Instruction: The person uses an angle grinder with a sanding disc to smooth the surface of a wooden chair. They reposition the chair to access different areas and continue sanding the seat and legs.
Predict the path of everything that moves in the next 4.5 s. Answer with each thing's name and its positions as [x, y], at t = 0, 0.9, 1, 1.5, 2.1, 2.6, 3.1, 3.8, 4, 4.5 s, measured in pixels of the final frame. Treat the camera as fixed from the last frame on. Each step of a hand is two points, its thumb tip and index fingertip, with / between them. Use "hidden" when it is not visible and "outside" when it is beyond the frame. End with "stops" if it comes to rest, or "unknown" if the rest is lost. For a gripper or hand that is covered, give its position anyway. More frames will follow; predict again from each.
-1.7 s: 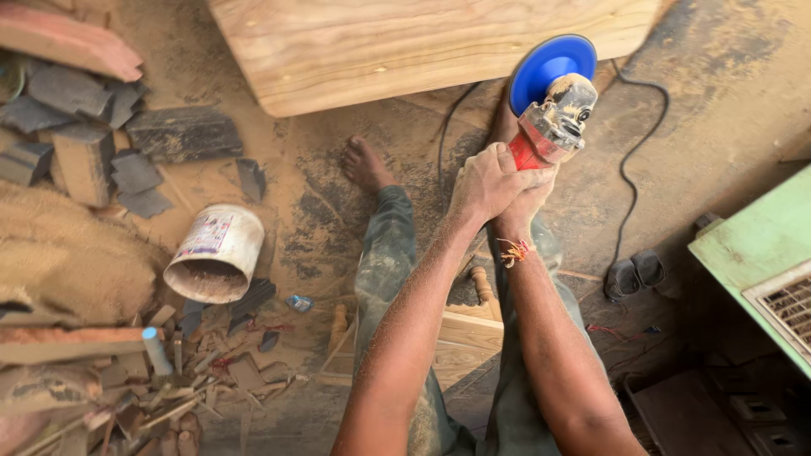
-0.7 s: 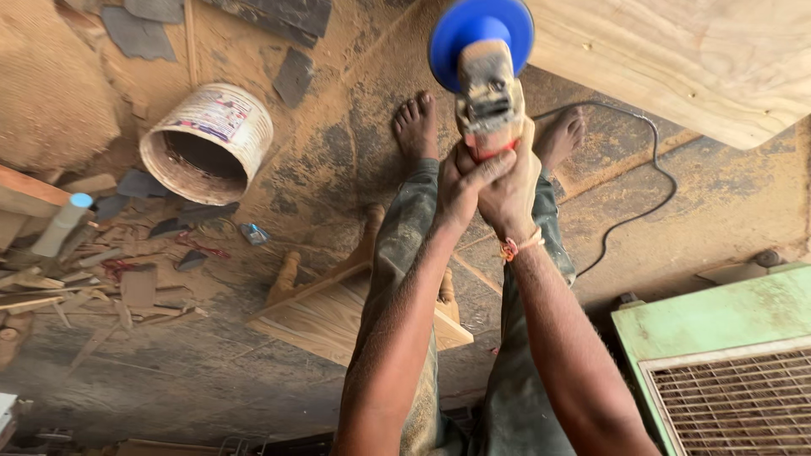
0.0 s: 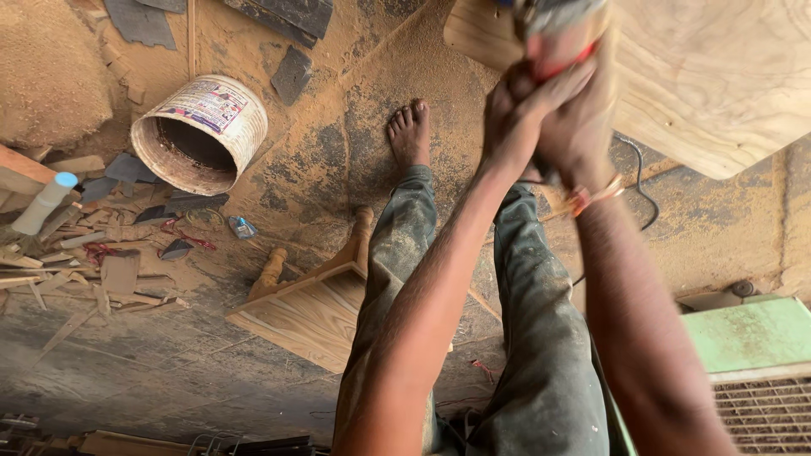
red angle grinder with blue sanding disc: [560, 32] outside outside outside outside outside outside outside outside outside
left hand: [569, 82]/[555, 69] outside outside outside outside outside outside outside outside outside
right hand: [527, 75]/[580, 31] outside outside outside outside outside outside outside outside outside

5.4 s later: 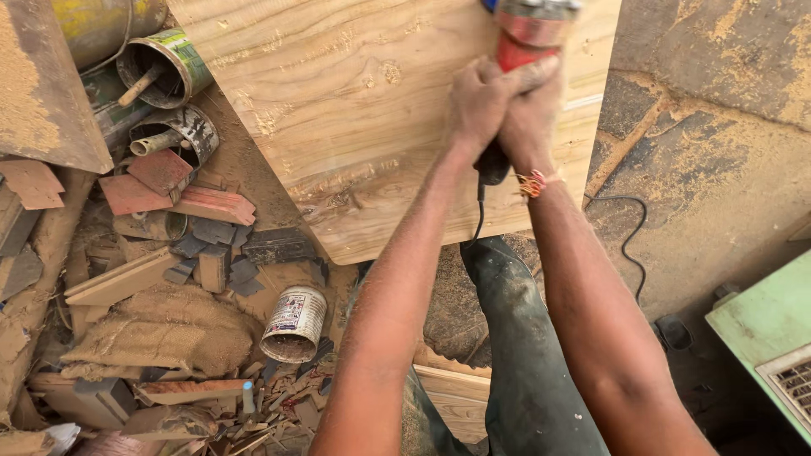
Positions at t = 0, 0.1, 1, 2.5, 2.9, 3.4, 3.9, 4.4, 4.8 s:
red angle grinder with blue sanding disc: [528, 35] [488, 32] [550, 156] [473, 171] [333, 124] [430, 113] [400, 132] [397, 105] [468, 87]
large wooden seat with rounded corners: [399, 108] [399, 108] [394, 96] [382, 104] stops
left hand: [529, 65]/[514, 81] [502, 63]/[490, 75] [387, 217]/[397, 213] [453, 230]/[467, 217] [355, 141]/[363, 124] [451, 135]/[451, 132] [415, 155]/[405, 135] [415, 125]/[422, 121] [483, 107]/[477, 115]
right hand: [491, 66]/[524, 51] [455, 65]/[494, 43] [506, 185]/[551, 153] [444, 203]/[473, 165] [341, 155]/[359, 121] [416, 149]/[440, 123] [389, 160]/[406, 140] [376, 136]/[401, 112] [439, 111]/[473, 85]

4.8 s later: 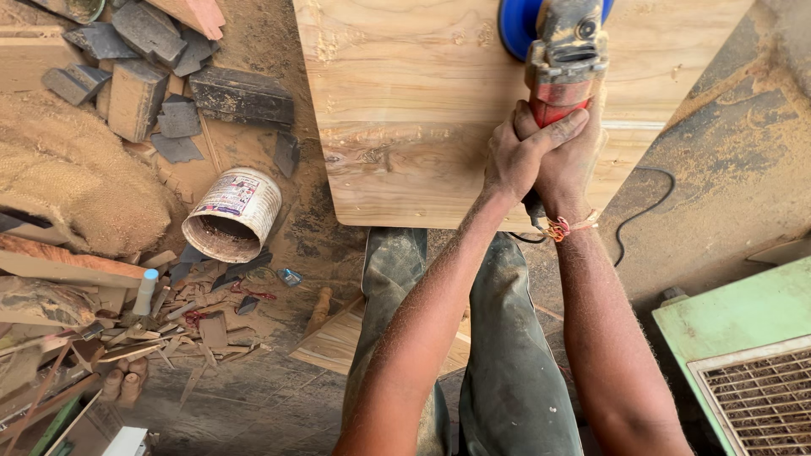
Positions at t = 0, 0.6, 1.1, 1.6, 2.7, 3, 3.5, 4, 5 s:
red angle grinder with blue sanding disc: [561, 86] [649, 96] [438, 48] [627, 67] [629, 34] [564, 42] [438, 7] [368, 10] [386, 139]
left hand: [578, 119]/[549, 117] [639, 121]/[598, 115] [459, 81]/[453, 61] [637, 110]/[598, 105] [630, 79]/[589, 68] [562, 89]/[534, 81] [448, 30]/[445, 38] [384, 26]/[393, 25] [415, 157]/[415, 134]
right hand: [521, 104]/[566, 84] [623, 110]/[638, 100] [420, 89]/[473, 43] [583, 89]/[630, 71] [577, 57]/[613, 44] [516, 68]/[549, 57] [410, 35]/[441, 4] [346, 30]/outside [408, 153]/[413, 126]

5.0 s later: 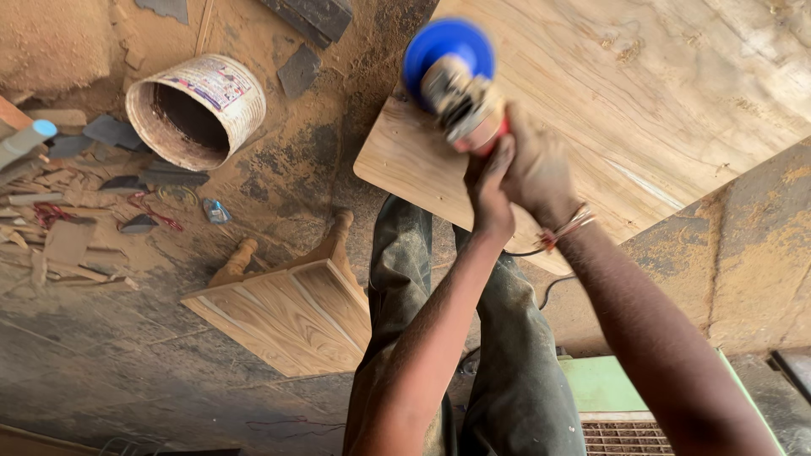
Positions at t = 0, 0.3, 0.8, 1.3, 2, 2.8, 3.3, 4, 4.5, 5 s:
red angle grinder with blue sanding disc: [469, 117] outside [655, 68] [767, 172] [605, 231] [489, 205] [569, 267] [556, 291] [529, 208] [570, 286]
left hand: [500, 144]/[492, 122] outside/[578, 22] [682, 107]/[630, 105] [771, 205]/[719, 187] [589, 267]/[556, 235] [507, 243]/[493, 217] [550, 296]/[529, 262] [543, 321]/[526, 280] [536, 249]/[526, 227] [555, 312]/[530, 288]
right hand: [492, 138]/[505, 112] [549, 14]/outside [610, 95]/[687, 54] [727, 170]/[762, 168] [566, 230]/[583, 234] [462, 232]/[496, 219] [553, 277]/[551, 271] [523, 293]/[540, 294] [508, 232]/[538, 223] [539, 285]/[557, 286]

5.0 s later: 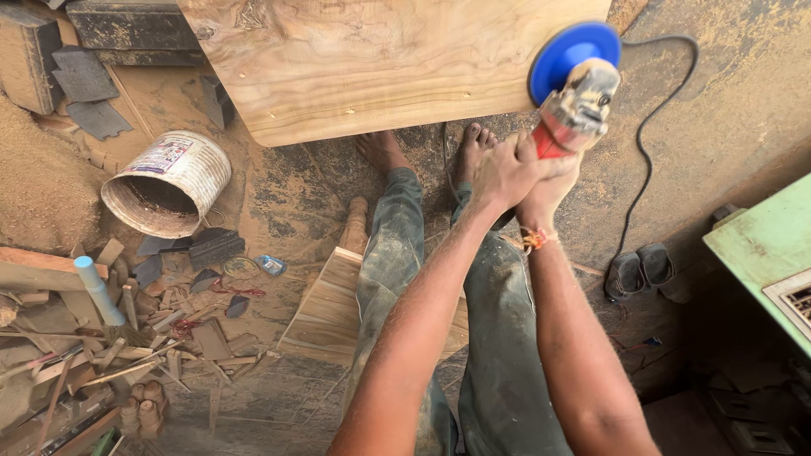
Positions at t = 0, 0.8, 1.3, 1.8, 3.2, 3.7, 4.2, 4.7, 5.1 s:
red angle grinder with blue sanding disc: [570, 120] [529, 81] [410, 89] [594, 74] [631, 7] outside outside [311, 30] [341, 107]
left hand: [561, 162]/[528, 155] [531, 124]/[501, 117] [451, 123]/[442, 111] [584, 117]/[553, 109] [618, 57]/[575, 52] outside outside [336, 62]/[362, 50] [356, 139]/[376, 128]
right hand: [527, 137]/[555, 130] [488, 109]/[525, 90] [407, 132]/[439, 106] [544, 102]/[578, 91] [572, 33]/[601, 24] outside outside [308, 74]/[325, 38] [343, 150]/[365, 115]

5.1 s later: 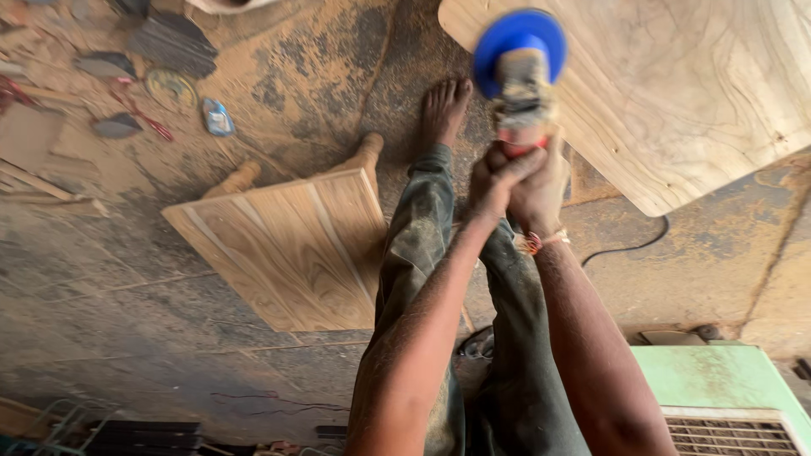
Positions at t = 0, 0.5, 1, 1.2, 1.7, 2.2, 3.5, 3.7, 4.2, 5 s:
red angle grinder with blue sanding disc: [522, 114] [750, 227] [747, 231] [737, 220] [631, 187] [518, 175] [516, 218] [507, 216] [450, 256] [331, 277]
small wooden stool with turned legs: [289, 247] [289, 247] [289, 247] [289, 247] [289, 247] [289, 247] [239, 277] [236, 282] [233, 289] [258, 294]
left hand: [527, 152]/[524, 148] [477, 48]/outside [474, 35]/outside [534, 98]/[531, 111] [594, 298]/[589, 260] [373, 173]/[352, 158] [289, 268]/[274, 263] [279, 280]/[271, 281] [298, 284]/[289, 287] [266, 291]/[273, 286]
right hand: [498, 151]/[538, 135] [707, 227]/[746, 219] [702, 232]/[726, 221] [696, 230]/[725, 211] [603, 222]/[592, 187] [503, 183]/[508, 171] [504, 230]/[511, 208] [494, 230]/[503, 222] [441, 274]/[451, 259] [344, 302]/[328, 269]

